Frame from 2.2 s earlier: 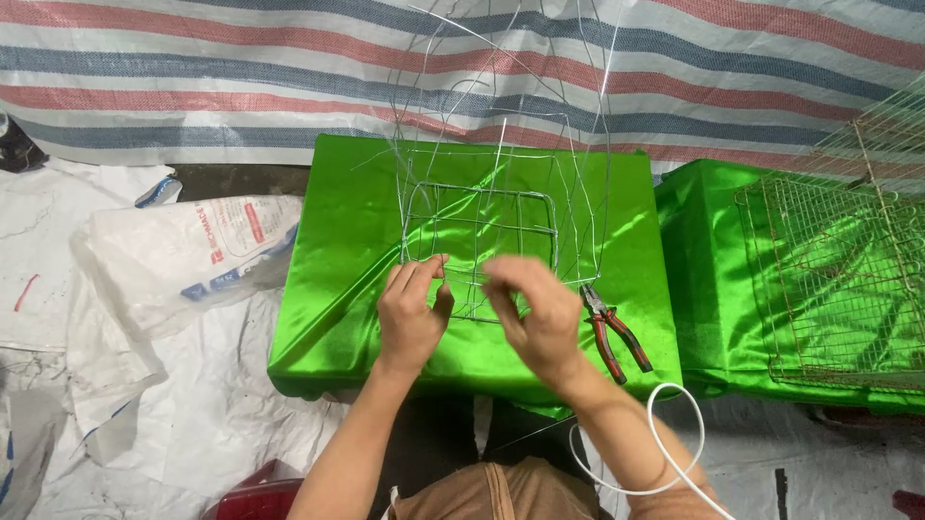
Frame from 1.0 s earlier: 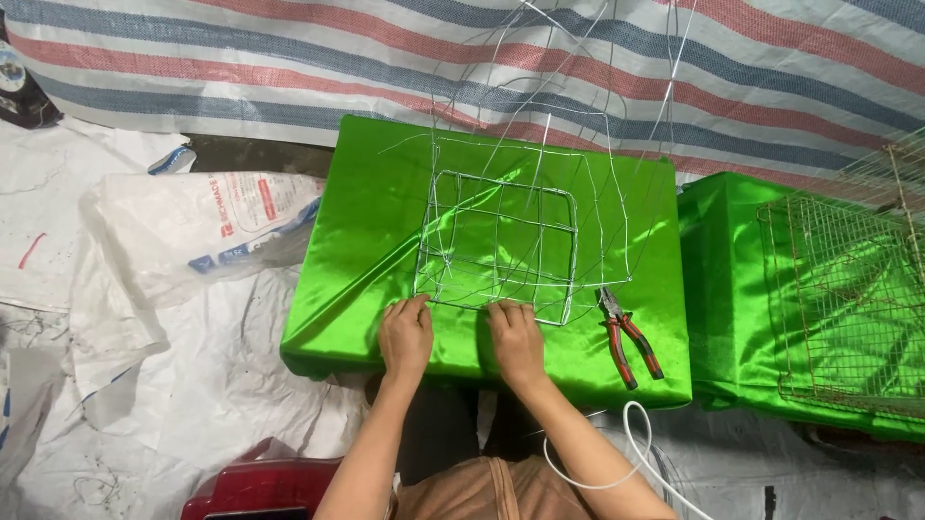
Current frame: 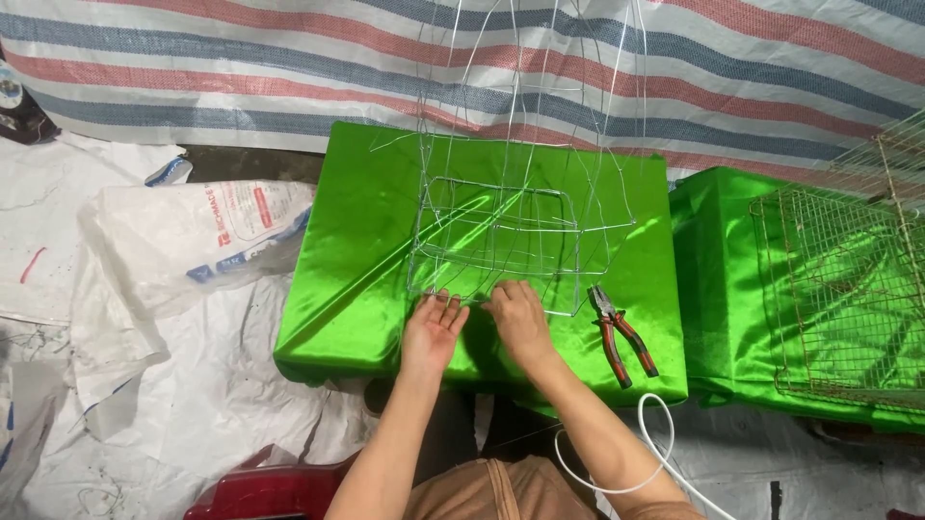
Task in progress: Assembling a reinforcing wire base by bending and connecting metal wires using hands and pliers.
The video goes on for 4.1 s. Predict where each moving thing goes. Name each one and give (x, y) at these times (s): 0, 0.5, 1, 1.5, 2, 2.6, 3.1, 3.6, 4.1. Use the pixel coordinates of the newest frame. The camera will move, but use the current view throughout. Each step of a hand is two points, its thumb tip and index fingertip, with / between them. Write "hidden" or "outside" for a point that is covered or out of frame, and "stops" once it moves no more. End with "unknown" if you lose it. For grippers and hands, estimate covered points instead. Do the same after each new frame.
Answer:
silver wire cage frame: (510, 191) (513, 196) (513, 200) (512, 201) (491, 201) (487, 197) (472, 193) (473, 170) (474, 150)
left hand: (432, 297)/(432, 292) (453, 306)/(447, 298) (425, 308)/(410, 281) (428, 278)/(417, 256) (401, 272)/(404, 252) (399, 263)/(398, 244) (421, 308)/(425, 301) (424, 272)/(448, 253) (476, 268)/(495, 239)
right hand: (483, 309)/(496, 302) (489, 311)/(501, 307) (497, 310)/(501, 313) (568, 333)/(574, 325) (560, 317)/(548, 324) (554, 317)/(542, 314) (523, 307)/(529, 309) (502, 287)/(515, 292) (505, 246)/(528, 257)

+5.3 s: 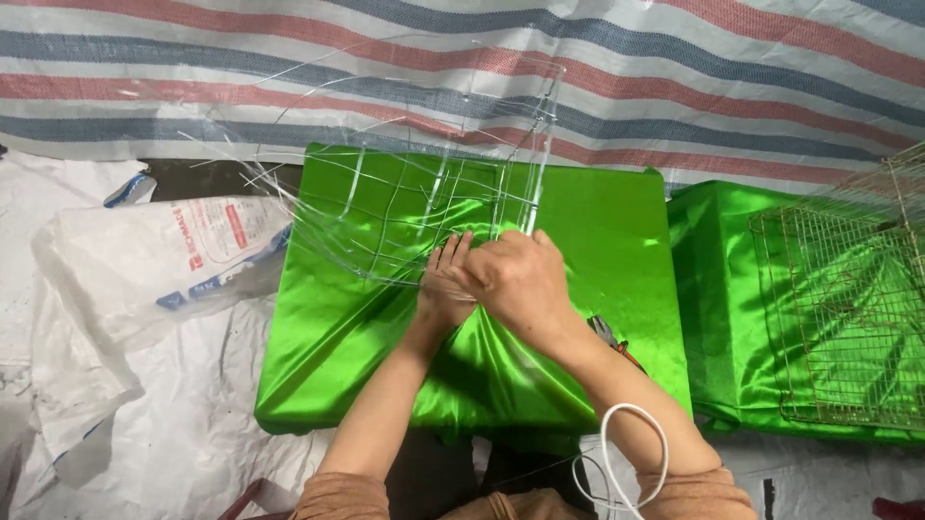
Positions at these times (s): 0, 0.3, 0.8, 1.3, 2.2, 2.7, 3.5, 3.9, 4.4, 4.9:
silver wire cage frame: (426, 176) (420, 172) (479, 169) (531, 183) (481, 178) (481, 178) (472, 218) (467, 221) (466, 222) (480, 221)
left hand: (480, 287)/(481, 249) (489, 282)/(490, 246) (461, 292)/(488, 263) (459, 444)/(463, 391) (379, 294)/(360, 261) (391, 293)/(371, 252) (399, 336)/(383, 305) (382, 332)/(381, 310) (392, 336)/(383, 306) (449, 352)/(417, 331)
right hand: (460, 265)/(485, 283) (459, 246)/(475, 272) (552, 206)/(570, 245) (685, 230)/(671, 267) (556, 269)/(541, 278) (559, 272)/(553, 258) (541, 333)/(543, 306) (539, 357)/(535, 342) (532, 343)/(537, 339) (536, 342)/(538, 336)

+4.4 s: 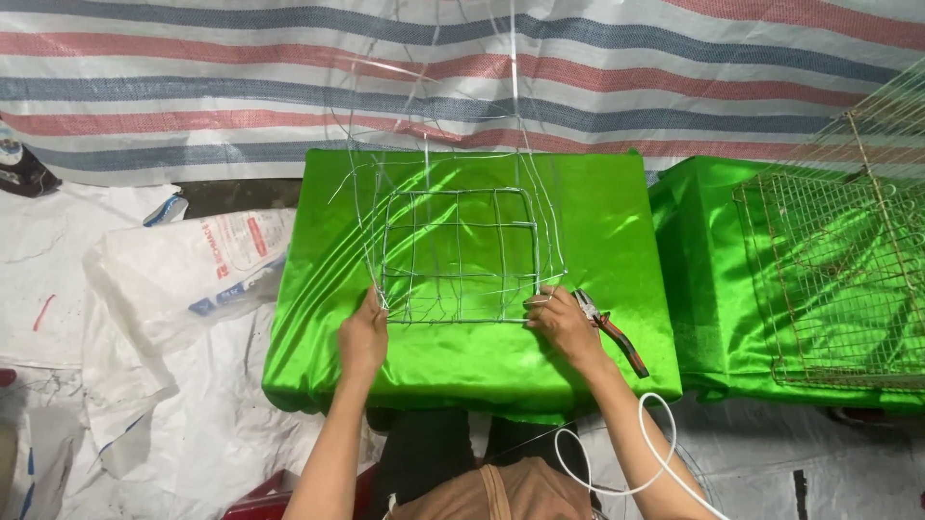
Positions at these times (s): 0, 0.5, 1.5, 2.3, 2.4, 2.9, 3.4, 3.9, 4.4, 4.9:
left hand: (386, 318)/(378, 292) (436, 328)/(405, 309) (413, 306)/(415, 296) (379, 294)/(369, 272) (383, 292)/(372, 276) (357, 288)/(348, 250) (380, 302)/(355, 262) (374, 288)/(360, 267) (394, 300)/(348, 254) (403, 300)/(363, 262)
right hand: (524, 324)/(528, 320) (528, 322)/(530, 317) (446, 312)/(444, 311) (405, 285)/(426, 289) (403, 284)/(427, 289) (396, 283)/(418, 284) (402, 284)/(419, 283) (549, 296)/(580, 271) (550, 309)/(545, 291) (529, 329)/(515, 330)

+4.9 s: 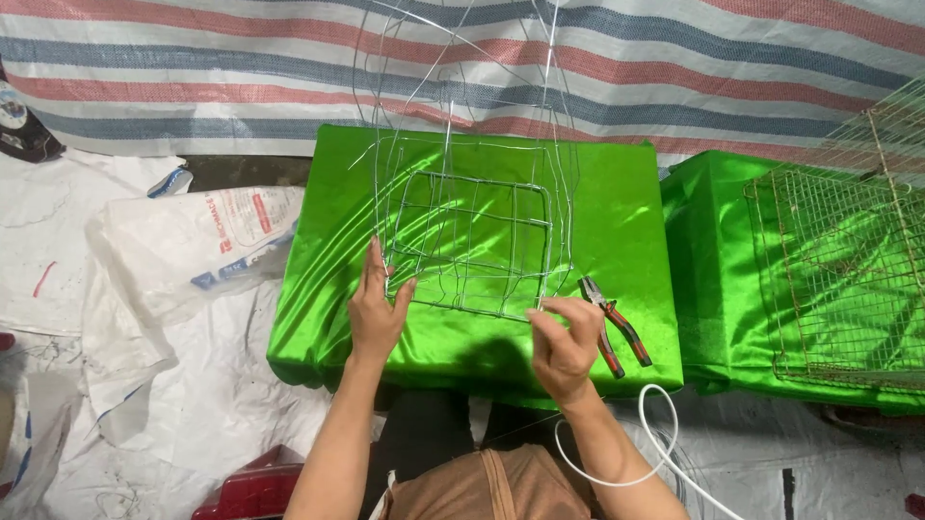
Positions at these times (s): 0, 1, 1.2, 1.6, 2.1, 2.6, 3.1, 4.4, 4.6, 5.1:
left hand: (412, 279)/(374, 240) (411, 279)/(381, 240) (417, 285)/(383, 258) (409, 275)/(400, 256) (402, 233)/(412, 235) (405, 289)/(394, 271) (423, 282)/(429, 278) (413, 300)/(401, 285) (425, 287)/(414, 277) (406, 284)/(411, 280)
right hand: (538, 313)/(525, 313) (418, 262)/(432, 247) (418, 263)/(432, 257) (417, 262)/(433, 262) (419, 265)/(427, 263) (408, 265)/(426, 264) (410, 259)/(429, 265) (428, 246)/(424, 242) (433, 252)/(428, 248) (425, 253)/(427, 248)

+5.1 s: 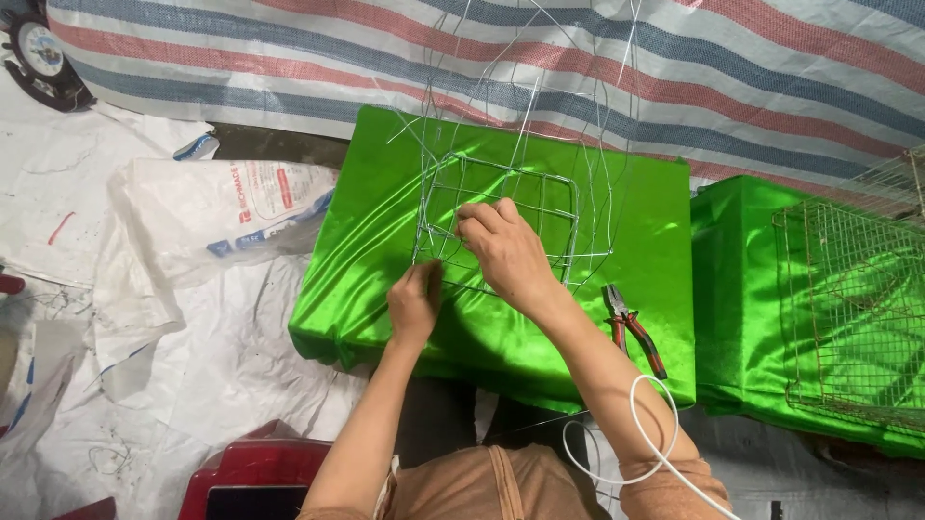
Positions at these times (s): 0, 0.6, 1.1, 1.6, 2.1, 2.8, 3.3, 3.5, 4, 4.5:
silver wire cage frame: (510, 179) (510, 182) (517, 179) (521, 181) (532, 189) (527, 190) (529, 186) (526, 189) (522, 184) (520, 183)
left hand: (435, 268)/(440, 265) (445, 272)/(444, 267) (446, 253)/(451, 245) (477, 185)/(491, 192) (512, 229)/(510, 218) (497, 228)/(508, 214) (496, 217)/(506, 213) (497, 215)/(508, 209) (497, 203)/(506, 200) (491, 213)/(503, 206)
right hand: (463, 238)/(465, 234) (461, 239)/(465, 239) (482, 232)/(457, 216) (568, 216)/(550, 208) (485, 279)/(502, 260) (472, 267)/(472, 245) (472, 279)/(473, 269) (470, 269)/(466, 267) (464, 281)/(472, 271) (473, 271)/(474, 264)

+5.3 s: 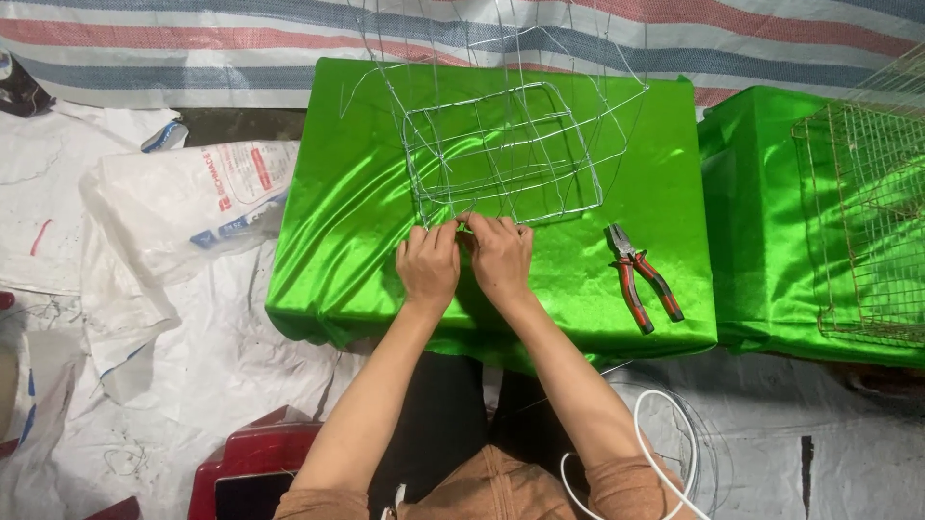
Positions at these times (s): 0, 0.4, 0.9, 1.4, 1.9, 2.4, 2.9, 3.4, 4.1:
silver wire cage frame: (506, 121) (503, 122) (499, 130) (494, 128) (490, 133) (485, 130) (487, 131) (483, 134) (480, 141)
left hand: (447, 236)/(454, 223) (451, 232)/(457, 226) (454, 197)/(459, 188) (440, 189)/(452, 188) (437, 191)/(448, 177) (440, 192)/(454, 185) (439, 186)/(452, 171) (418, 171)/(433, 159) (415, 182)/(429, 178)
right hand: (468, 229)/(459, 220) (466, 229)/(458, 212) (462, 239)/(465, 235) (460, 243)/(457, 238) (464, 255)/(461, 246) (483, 208)/(495, 192) (459, 199)/(458, 189) (457, 247)/(455, 238) (514, 217)/(508, 206)

